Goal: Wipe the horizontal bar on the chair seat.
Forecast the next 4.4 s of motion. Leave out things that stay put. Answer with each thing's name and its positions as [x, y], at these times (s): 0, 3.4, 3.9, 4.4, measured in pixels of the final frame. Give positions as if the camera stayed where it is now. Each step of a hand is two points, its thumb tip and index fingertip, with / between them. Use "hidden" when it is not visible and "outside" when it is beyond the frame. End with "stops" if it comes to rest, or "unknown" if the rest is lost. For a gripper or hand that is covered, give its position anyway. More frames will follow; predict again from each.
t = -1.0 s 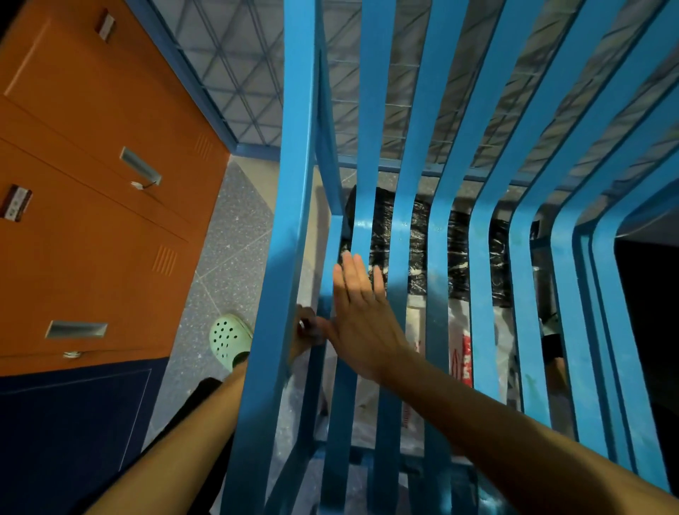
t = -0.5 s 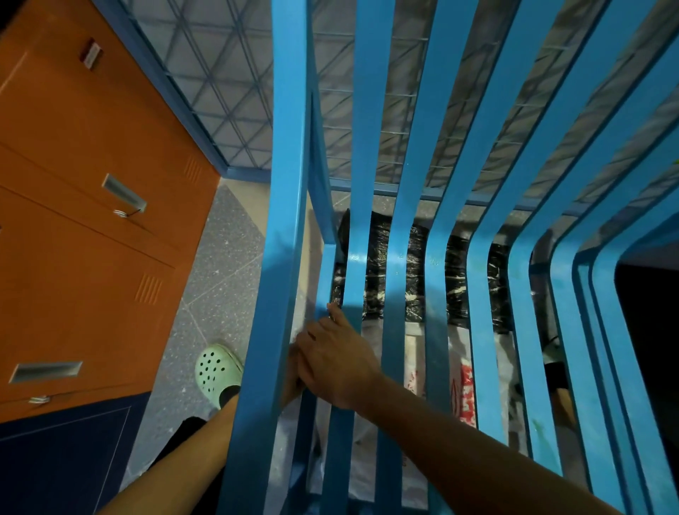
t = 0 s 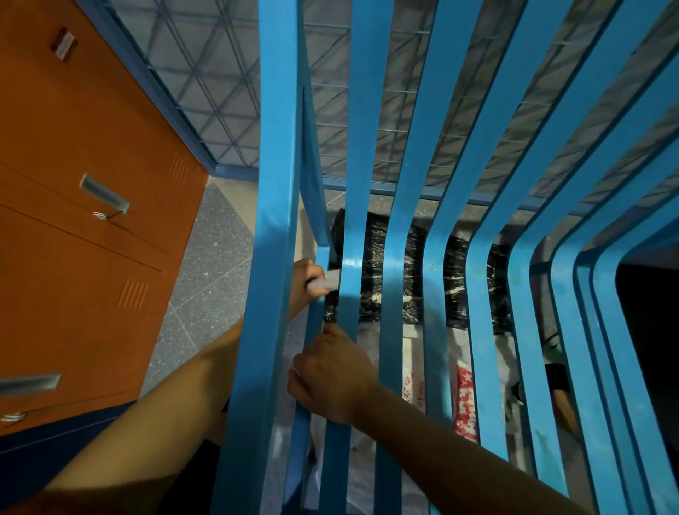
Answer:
gray cloth: [327, 280] hidden outside outside
right hand: [286, 364]/[315, 382] outside/[300, 500] outside outside/[295, 505]

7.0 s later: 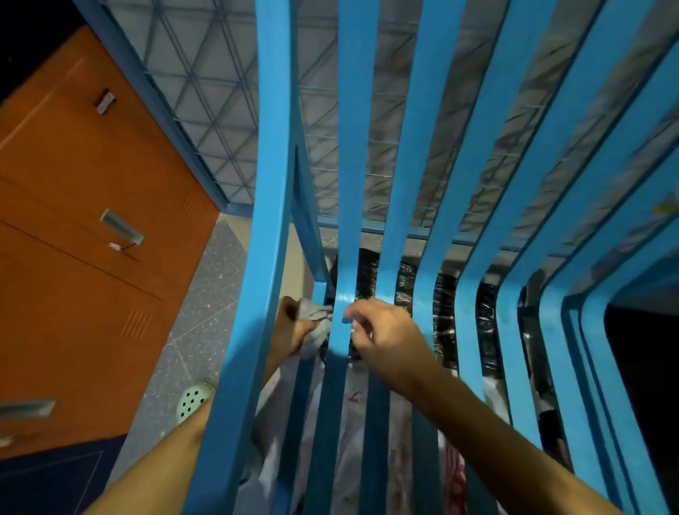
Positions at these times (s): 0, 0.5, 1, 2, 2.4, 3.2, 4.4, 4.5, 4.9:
gray cloth: [315, 323] [344, 410] outside outside outside outside outside [318, 507] [326, 475]
left hand: [329, 316]/[312, 306] [319, 433]/[332, 427] outside outside outside outside outside outside unknown
right hand: [356, 323]/[342, 312] [358, 424]/[342, 378] outside/[368, 510] outside outside outside outside [334, 496]/[324, 486] [332, 477]/[322, 471]

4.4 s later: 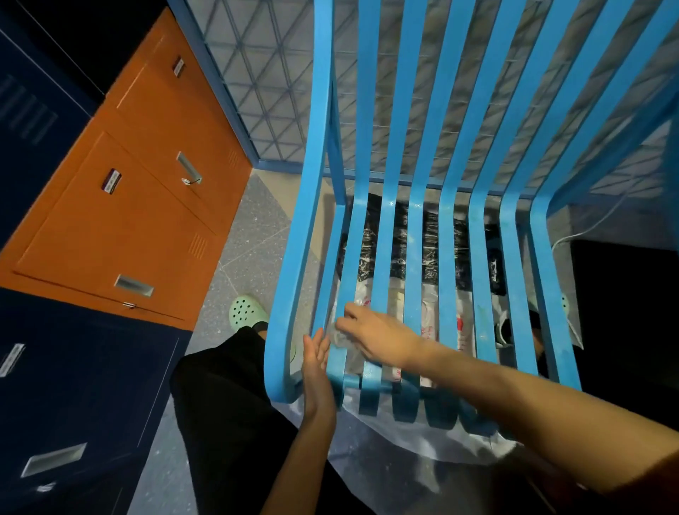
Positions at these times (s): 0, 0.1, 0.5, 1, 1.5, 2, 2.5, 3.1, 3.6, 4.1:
gray cloth: [342, 338] [344, 309] [348, 295] [344, 309] [352, 231] [354, 209] [339, 301] [377, 352] [368, 359] [375, 347]
right hand: [348, 333]/[343, 330] [353, 303]/[347, 299] [352, 295]/[345, 294] [354, 312]/[339, 303] [363, 230]/[358, 226] [365, 205]/[360, 201] [357, 312]/[343, 302] [387, 346]/[376, 338] [385, 356]/[373, 348] [388, 348]/[380, 342]

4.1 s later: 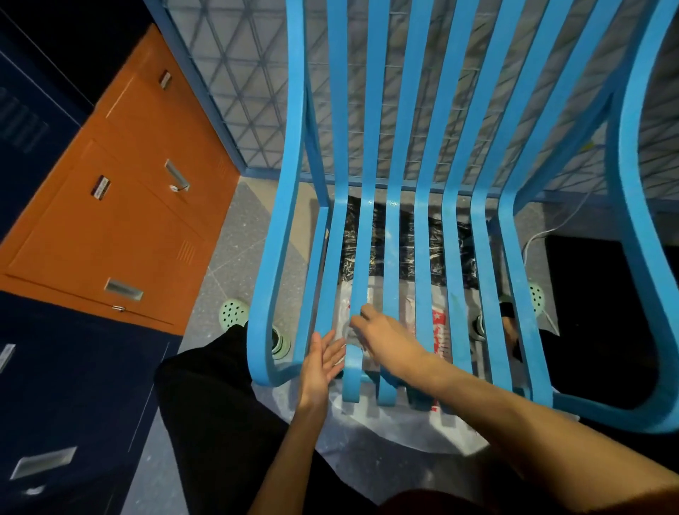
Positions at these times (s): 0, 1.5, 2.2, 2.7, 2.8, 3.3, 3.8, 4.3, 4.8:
gray cloth: [355, 336] [351, 319] [350, 330] [355, 282] [349, 311] [353, 269] [361, 247] [351, 317] [363, 216]
left hand: [315, 333]/[336, 332] [319, 304]/[339, 306] [321, 292]/[344, 297] [326, 282]/[334, 281] [325, 283]/[335, 280] [321, 281]/[333, 280] [332, 262]/[341, 266] [330, 253]/[342, 255] [328, 226]/[342, 229]
right hand: [367, 335]/[360, 331] [357, 316]/[352, 311] [359, 335]/[349, 329] [363, 277]/[359, 276] [358, 314]/[347, 308] [366, 266]/[358, 264] [370, 244]/[367, 243] [354, 329]/[343, 317] [374, 214]/[369, 213]

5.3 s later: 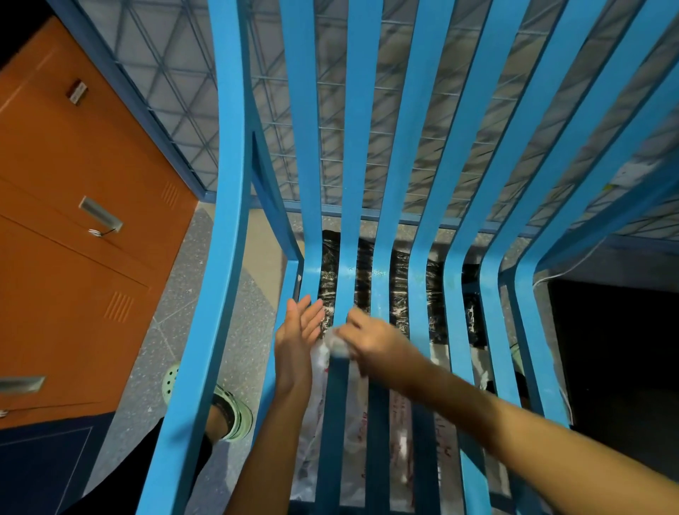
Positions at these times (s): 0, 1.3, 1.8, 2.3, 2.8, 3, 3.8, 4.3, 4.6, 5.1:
gray cloth: [336, 344] [341, 286] [337, 274] [327, 399] outside outside outside outside outside outside
left hand: [291, 302]/[311, 296] [319, 320]/[307, 287] [323, 336]/[302, 304] [309, 362]/[292, 333] [289, 500]/[275, 456] outside/[272, 477] outside outside outside/[346, 510] outside/[348, 511]
right hand: [344, 345]/[335, 337] [358, 297]/[359, 300] [351, 273]/[349, 275] [341, 407]/[325, 405] outside outside outside/[327, 511] outside outside/[386, 484] [401, 507]/outside

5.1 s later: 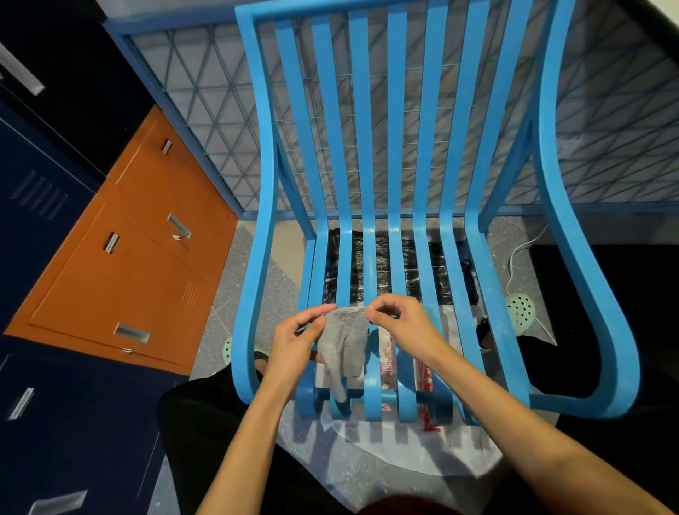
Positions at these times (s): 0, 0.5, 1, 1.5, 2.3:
gray cloth: [344, 345] [384, 307] [359, 289] [370, 320] [374, 294]
left hand: [324, 317]/[336, 307] [372, 341]/[366, 310] [337, 284]/[352, 267] [354, 297]/[368, 292] [335, 294]/[331, 286]
right hand: [367, 314]/[365, 318] [370, 271]/[372, 280] [391, 316]/[393, 320] [382, 302]/[380, 296] [386, 294]/[375, 285]

